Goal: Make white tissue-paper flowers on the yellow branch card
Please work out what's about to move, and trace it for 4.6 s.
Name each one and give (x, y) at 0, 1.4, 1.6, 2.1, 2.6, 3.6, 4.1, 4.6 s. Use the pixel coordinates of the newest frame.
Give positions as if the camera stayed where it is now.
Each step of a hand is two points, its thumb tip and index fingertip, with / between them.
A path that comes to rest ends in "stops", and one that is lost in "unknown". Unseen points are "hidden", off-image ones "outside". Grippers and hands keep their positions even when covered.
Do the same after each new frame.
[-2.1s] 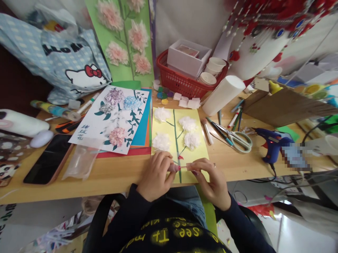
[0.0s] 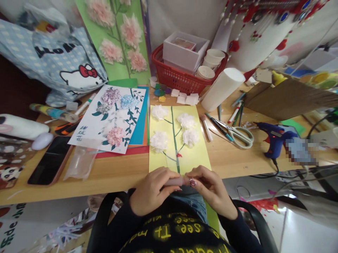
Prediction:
pink lip gloss tube: (174, 181) (164, 167) (164, 167) (164, 167) (164, 166) (165, 166) (163, 164) (169, 173)
lip gloss applicator wand with cap: (187, 181) (189, 160) (189, 161) (192, 162) (190, 160) (191, 158) (192, 164) (186, 172)
left hand: (179, 184)/(179, 179) (169, 165)/(167, 152) (169, 165)/(167, 151) (170, 166)/(167, 152) (170, 166)/(168, 152) (169, 166)/(167, 152) (168, 168)/(165, 158) (169, 176)/(174, 171)
right hand: (190, 180)/(187, 179) (199, 170)/(185, 162) (198, 173)/(183, 166) (199, 168)/(194, 163) (191, 164)/(193, 165) (192, 158)/(193, 161) (199, 167)/(194, 163) (191, 176)/(183, 173)

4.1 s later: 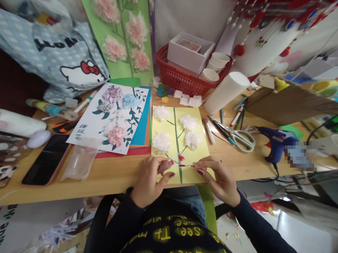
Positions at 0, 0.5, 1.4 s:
pink lip gloss tube: (165, 166) (173, 175) (178, 183)
lip gloss applicator wand with cap: (195, 167) (191, 175) (191, 183)
left hand: (171, 170)/(168, 159) (173, 179)/(177, 173) (182, 182)/(183, 184)
right hand: (203, 170)/(198, 166) (195, 180)/(188, 176) (194, 185)/(192, 181)

